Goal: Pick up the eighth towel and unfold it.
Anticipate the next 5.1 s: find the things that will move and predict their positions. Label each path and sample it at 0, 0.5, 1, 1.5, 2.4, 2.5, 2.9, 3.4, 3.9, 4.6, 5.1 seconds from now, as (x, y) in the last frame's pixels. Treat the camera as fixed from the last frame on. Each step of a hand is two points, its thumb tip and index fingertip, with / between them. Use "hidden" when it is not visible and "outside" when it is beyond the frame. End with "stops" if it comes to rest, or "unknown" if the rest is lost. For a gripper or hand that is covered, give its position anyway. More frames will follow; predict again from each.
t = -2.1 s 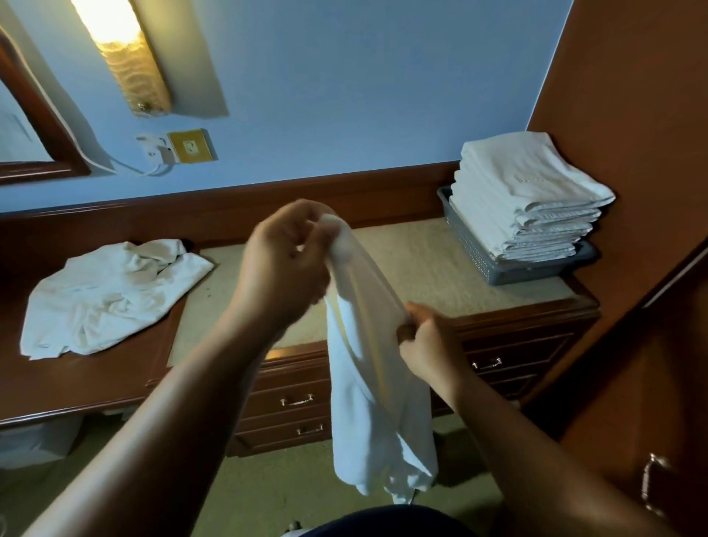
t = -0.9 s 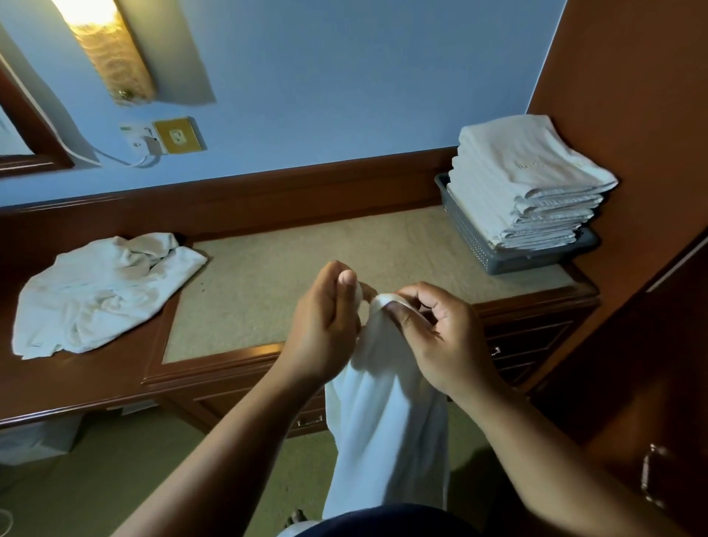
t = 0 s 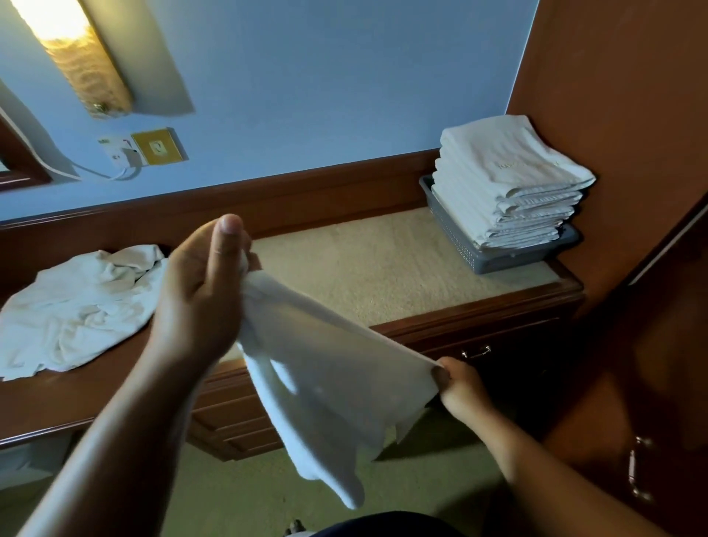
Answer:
white towel: (332, 376) (341, 411) (338, 408) (320, 414) (328, 404) (327, 405) (339, 445) (372, 423) (363, 410) outside outside
left hand: (227, 218)/(253, 263) (294, 304)/(322, 325) (263, 255)/(284, 297) (285, 269)/(291, 320) (339, 353)/(287, 368) (344, 348)/(294, 365) (295, 322)/(287, 321) (312, 329)/(329, 326) (353, 280)/(357, 231) outside outside
right hand: (432, 371)/(433, 386) (338, 320)/(341, 324) (350, 384)/(361, 376) (414, 324)/(413, 338) (429, 286)/(430, 297) (416, 297)/(417, 300) (370, 367)/(374, 364) (365, 360)/(373, 361) (371, 331)/(380, 321) outside outside

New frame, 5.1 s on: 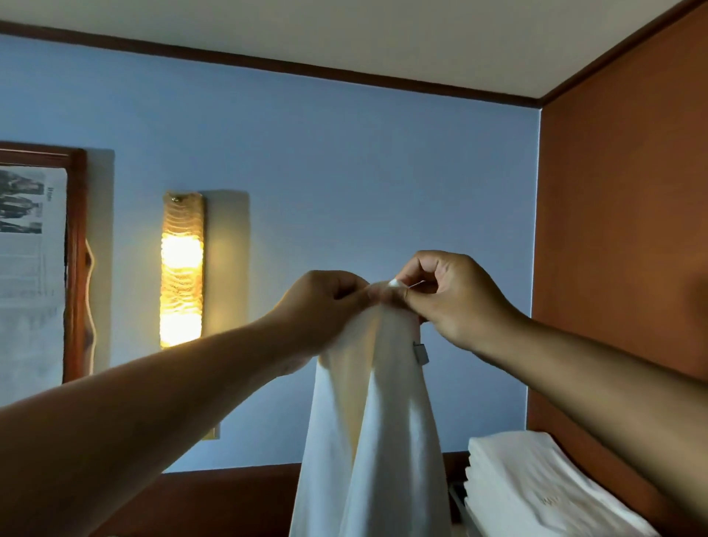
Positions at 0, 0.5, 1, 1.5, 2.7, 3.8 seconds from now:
white towel: (371, 432) (313, 422) (290, 475) outside outside outside
left hand: (386, 287)/(375, 310) (328, 295)/(318, 296) (262, 323)/(280, 322) (275, 345)/(268, 357) (434, 455)/(429, 445) outside
right hand: (380, 288)/(394, 294) (334, 282)/(350, 278) (323, 320)/(331, 325) (337, 382)/(329, 372) (443, 466)/(459, 468) (438, 532)/(453, 527)

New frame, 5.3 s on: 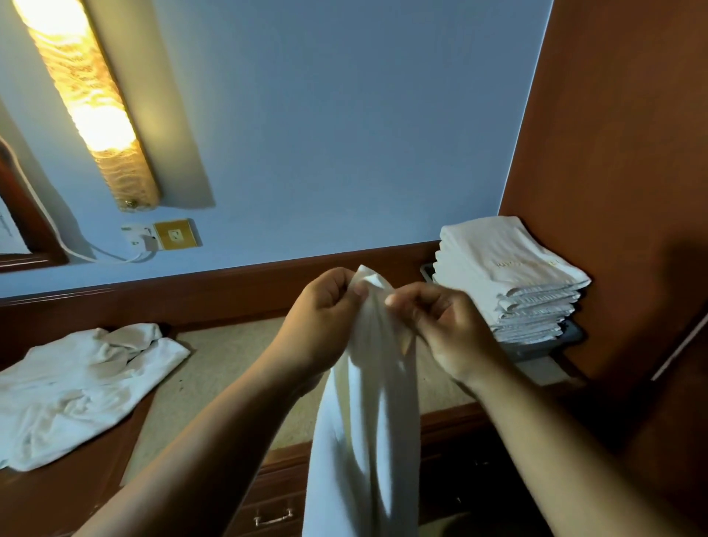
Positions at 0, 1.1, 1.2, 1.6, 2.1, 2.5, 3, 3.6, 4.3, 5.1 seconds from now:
white towel: (367, 421) (309, 415) (311, 419) (316, 441) (337, 449) (327, 454) (346, 462) (401, 463) (364, 481) (380, 490)
left hand: (366, 280)/(370, 299) (185, 241)/(178, 268) (175, 261)/(170, 286) (140, 334)/(141, 347) (180, 350)/(185, 360) (355, 345)/(353, 356) (350, 338)/(356, 344) (381, 341)/(382, 360) (391, 372)/(385, 369) (367, 410)/(367, 405)
right hand: (383, 301)/(383, 304) (499, 447)/(515, 440) (514, 425)/(520, 415) (520, 375)/(520, 374) (542, 380)/(542, 388) (366, 410)/(367, 365) (365, 347)/(361, 351) (395, 344)/(396, 342) (405, 347)/(396, 339) (367, 369)/(361, 364)

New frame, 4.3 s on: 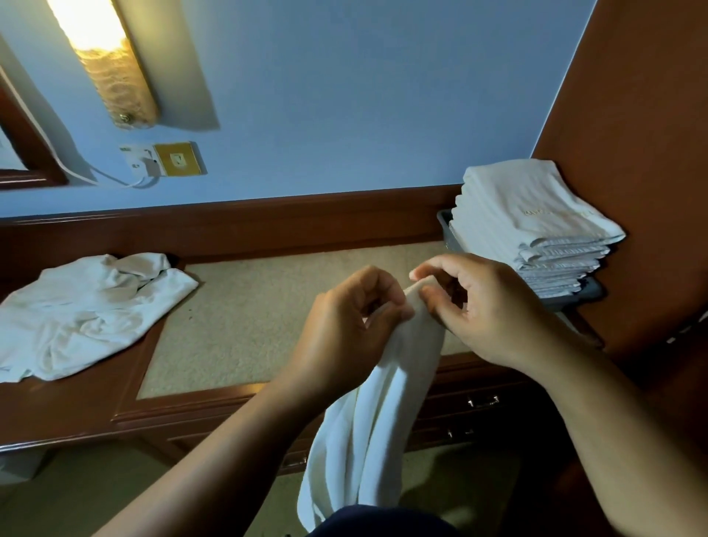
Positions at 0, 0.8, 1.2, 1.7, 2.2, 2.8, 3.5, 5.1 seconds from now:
white towel: (371, 415) (387, 425) (380, 397) (345, 414) (297, 433) (325, 429) (363, 436) (312, 392)
left hand: (407, 311)/(401, 307) (377, 348)/(377, 343) (328, 388)/(324, 391) (159, 477)/(162, 472) (95, 468)/(90, 462) (175, 447)/(165, 459) (334, 374)/(316, 379) (86, 373)/(90, 369)
right hand: (424, 286)/(414, 277) (380, 305)/(374, 300) (436, 264)/(429, 258) (482, 302)/(480, 301) (470, 336)/(470, 339) (464, 318)/(462, 318) (376, 388)/(384, 393) (463, 342)/(471, 341)

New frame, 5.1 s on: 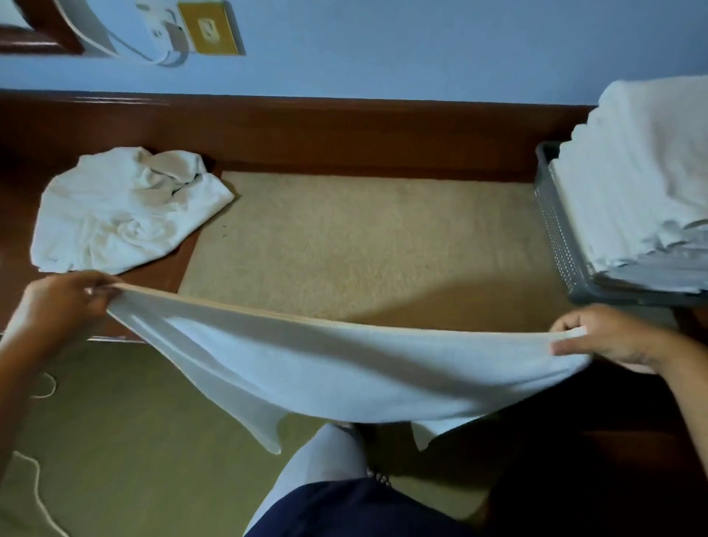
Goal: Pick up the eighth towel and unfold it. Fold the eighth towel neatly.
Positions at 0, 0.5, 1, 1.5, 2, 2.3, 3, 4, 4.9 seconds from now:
white towel: (343, 371) (351, 247) (353, 240) (354, 234) (341, 254) (346, 256) (363, 263) stops
left hand: (107, 298)/(112, 293) (231, 138)/(223, 145) unknown
right hand: (547, 356)/(554, 351) (502, 151)/(506, 173) unknown

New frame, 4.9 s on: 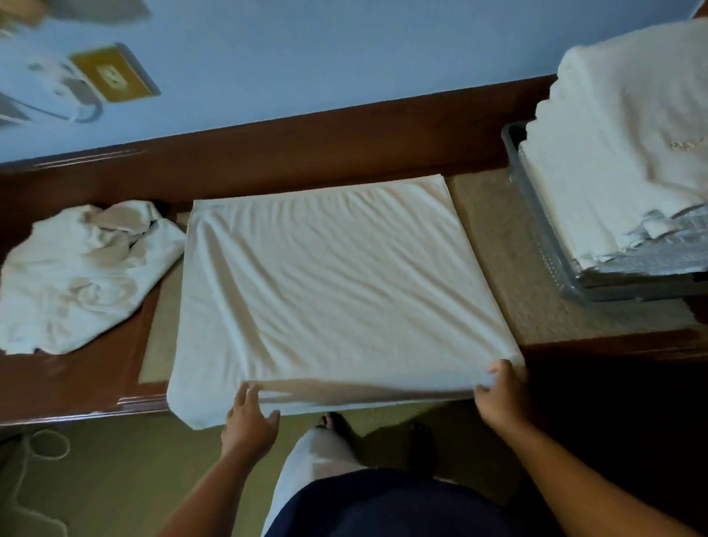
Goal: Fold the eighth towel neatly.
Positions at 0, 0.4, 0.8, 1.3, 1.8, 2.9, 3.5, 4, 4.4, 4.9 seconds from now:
white towel: (332, 299) (320, 293) (301, 288) (293, 276) (290, 244) (300, 278) (315, 267) (307, 267) (263, 295) (311, 285)
left hand: (275, 412)/(258, 389) (192, 387)/(168, 386) (161, 382)/(162, 387) (191, 363)/(194, 341) (218, 228)/(204, 217) (211, 264)/(205, 246) (268, 226)/(255, 204) (187, 345)/(169, 348) (179, 372)/(174, 375) (265, 431)/(262, 422)
right hand: (479, 391)/(488, 373) (380, 363)/(380, 349) (297, 338)/(296, 330) (246, 320)/(242, 294) (224, 236)/(228, 215) (318, 232)/(332, 210) (417, 181)/(447, 172) (220, 313)/(186, 307) (196, 273)/(190, 279) (304, 192)/(295, 192)

